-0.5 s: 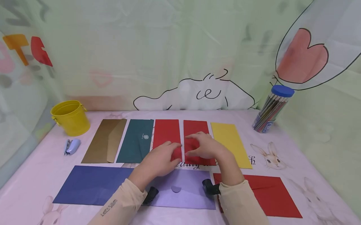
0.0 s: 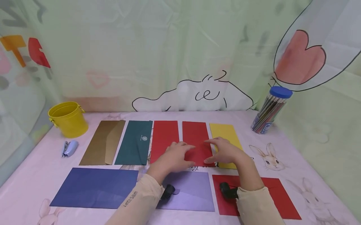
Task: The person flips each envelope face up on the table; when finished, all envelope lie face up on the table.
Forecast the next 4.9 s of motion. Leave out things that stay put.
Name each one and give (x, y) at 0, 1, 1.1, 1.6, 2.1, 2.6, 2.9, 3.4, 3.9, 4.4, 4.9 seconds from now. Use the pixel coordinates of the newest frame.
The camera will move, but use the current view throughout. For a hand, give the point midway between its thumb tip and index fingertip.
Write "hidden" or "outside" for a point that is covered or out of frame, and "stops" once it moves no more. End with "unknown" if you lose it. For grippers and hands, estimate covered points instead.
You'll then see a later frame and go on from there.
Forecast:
red envelope: (197, 142) (196, 140) (196, 137) (186, 129) (194, 135) (195, 140) stops
left hand: (203, 156) (204, 161) (203, 157) (196, 134) (199, 146) (198, 155) (199, 157) (199, 158) (214, 155) (238, 162) (238, 166)
right hand: (212, 152) (217, 151) (217, 145) (211, 143) (210, 149) (212, 153) (213, 155) (213, 155) (230, 153) (245, 154) (246, 156)

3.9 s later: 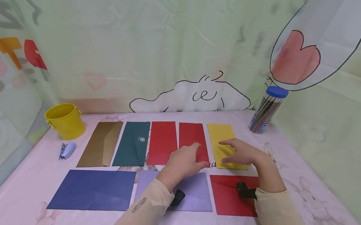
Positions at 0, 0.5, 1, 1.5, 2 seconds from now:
left hand: (211, 155) (235, 162) (236, 166) (234, 162) unknown
right hand: (227, 153) (242, 154) (244, 156) (250, 143) unknown

